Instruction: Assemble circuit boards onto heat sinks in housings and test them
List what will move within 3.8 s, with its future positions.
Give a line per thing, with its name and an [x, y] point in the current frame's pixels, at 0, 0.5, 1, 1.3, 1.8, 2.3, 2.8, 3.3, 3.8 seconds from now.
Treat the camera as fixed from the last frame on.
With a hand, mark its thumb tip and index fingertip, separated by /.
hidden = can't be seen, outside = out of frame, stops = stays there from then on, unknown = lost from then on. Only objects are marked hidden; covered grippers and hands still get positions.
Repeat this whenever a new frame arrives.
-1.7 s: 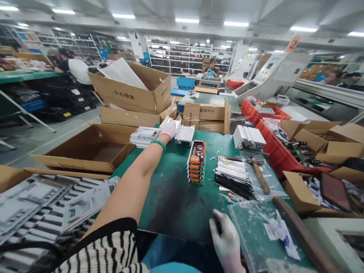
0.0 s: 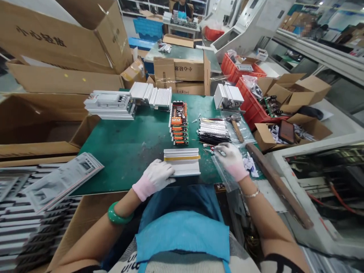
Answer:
thin black strip: hidden hidden [195, 170] [190, 164] [188, 159] [188, 160] [209, 170] [198, 171] [184, 171]
left hand: [174, 178]/[170, 177] [184, 177]/[184, 174] [184, 176]/[183, 175] [185, 176]/[184, 172] [186, 177]/[185, 174] [185, 177]/[185, 175] [185, 175]/[185, 174] [186, 176]/[187, 173] [181, 178]/[181, 172]
right hand: [215, 152]/[214, 151] [216, 140]/[217, 140] [200, 175]/[195, 173] [207, 165]/[201, 164] [202, 162]/[197, 163] [203, 165]/[196, 164] [224, 171]/[220, 170] [211, 170]/[208, 172] [203, 170]/[200, 168]

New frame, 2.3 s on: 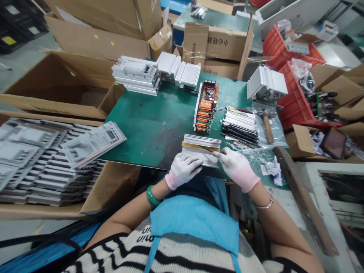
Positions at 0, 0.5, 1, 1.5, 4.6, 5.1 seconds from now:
thin black strip: [206, 149] [226, 164] [215, 162] [203, 159] hidden hidden
right hand: [222, 158]/[214, 154] [244, 169]/[238, 167] [229, 165]/[225, 166] [221, 163]/[218, 160] outside outside

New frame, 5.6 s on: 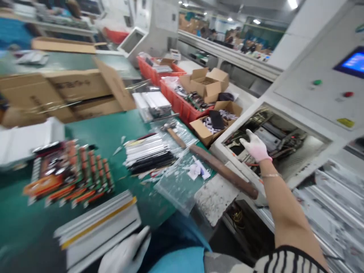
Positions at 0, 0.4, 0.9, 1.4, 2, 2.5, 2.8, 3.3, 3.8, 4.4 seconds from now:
aluminium heat sink with yellow tape: [100, 230] [100, 230] [106, 235] [104, 236] [104, 233] [103, 233] stops
thin black strip: hidden [98, 259] [102, 258] [103, 256] [105, 251] stops
white and blue glue tube: [202, 169] [202, 169] [202, 169] [202, 169] [202, 169] [207, 171] [213, 167] [155, 223] [139, 232] [135, 240]
left hand: [146, 239]/[149, 231] outside outside outside outside outside outside outside outside outside
right hand: [241, 140]/[246, 131] [170, 212]/[170, 197] [141, 239]/[139, 229] [141, 238]/[141, 224] [179, 198]/[179, 187] [203, 178]/[211, 174] [214, 172]/[219, 173] [161, 229]/[159, 228] [144, 236]/[139, 236] [141, 244]/[134, 248]

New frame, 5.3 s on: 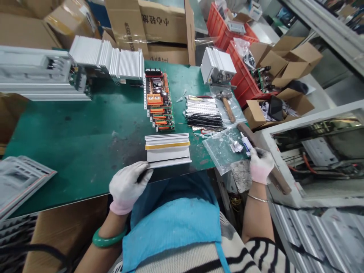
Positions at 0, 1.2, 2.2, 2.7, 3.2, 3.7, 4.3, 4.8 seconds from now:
flat silver metal bar: hidden hidden [219, 100] [207, 169] [193, 162] [188, 152] [187, 155] [203, 146]
circuit board with orange terminals: [156, 88] [156, 88] [163, 88] [181, 167] [172, 164] [170, 155] [170, 155] [170, 158]
left hand: [151, 168]/[148, 165] [141, 164]/[140, 159] [156, 114]/[159, 104] [153, 179]/[164, 181] [147, 177]/[152, 160] [157, 173]/[155, 152] stops
right hand: [252, 149]/[253, 150] [202, 113]/[203, 113] [218, 112]/[216, 107] [198, 174]/[198, 148] [188, 163]/[189, 151] [183, 153]/[185, 143] [184, 157]/[184, 143] [205, 153]/[205, 146]

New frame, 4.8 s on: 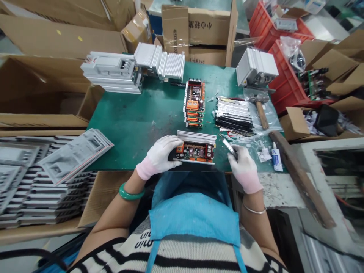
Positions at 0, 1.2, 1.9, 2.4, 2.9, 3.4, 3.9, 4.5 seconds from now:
flat silver metal bar: [229, 146] [210, 147] [197, 145] stops
thin black strip: hidden hidden hidden hidden [229, 125] [209, 149] [210, 147] [210, 145]
right hand: [229, 154]/[230, 146] [219, 150]/[217, 150] [221, 147]/[217, 138] [216, 126]/[218, 126] [221, 127]/[221, 126] [220, 152]/[217, 151] [220, 148]/[217, 148] [220, 149]/[215, 145]

